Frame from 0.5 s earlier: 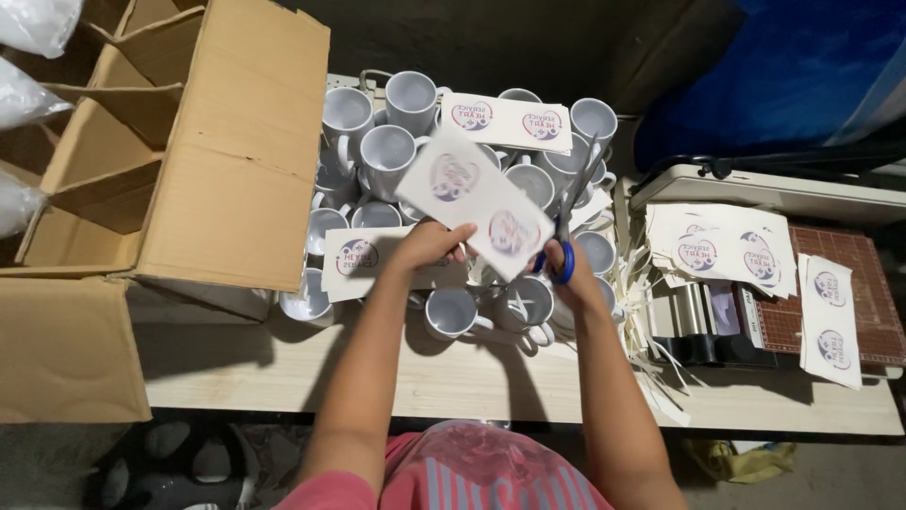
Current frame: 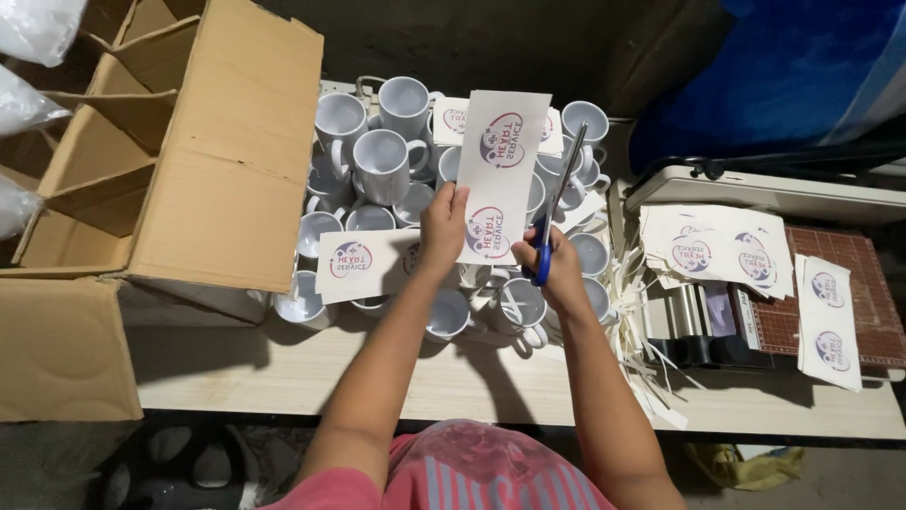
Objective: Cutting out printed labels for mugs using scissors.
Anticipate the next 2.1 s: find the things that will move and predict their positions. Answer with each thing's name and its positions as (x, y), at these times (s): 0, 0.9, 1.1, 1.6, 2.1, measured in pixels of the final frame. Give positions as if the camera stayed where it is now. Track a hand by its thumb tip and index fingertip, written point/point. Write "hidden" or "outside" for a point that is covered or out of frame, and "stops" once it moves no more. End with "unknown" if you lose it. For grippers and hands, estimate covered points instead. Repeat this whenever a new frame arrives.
white printed label sheet with two heart logos: (500, 177) (491, 128) (492, 128) (496, 131) (504, 160)
blue-handled scissors: (548, 224) (518, 269) (517, 270) (516, 270) (525, 268)
left hand: (468, 189)/(466, 200) (459, 146)/(455, 167) (460, 146)/(455, 165) (464, 148)/(461, 167) (473, 172)/(472, 190)
right hand: (516, 245)/(526, 238) (524, 299)/(504, 295) (524, 302)/(505, 296) (506, 295)/(507, 303) (510, 279)/(512, 286)

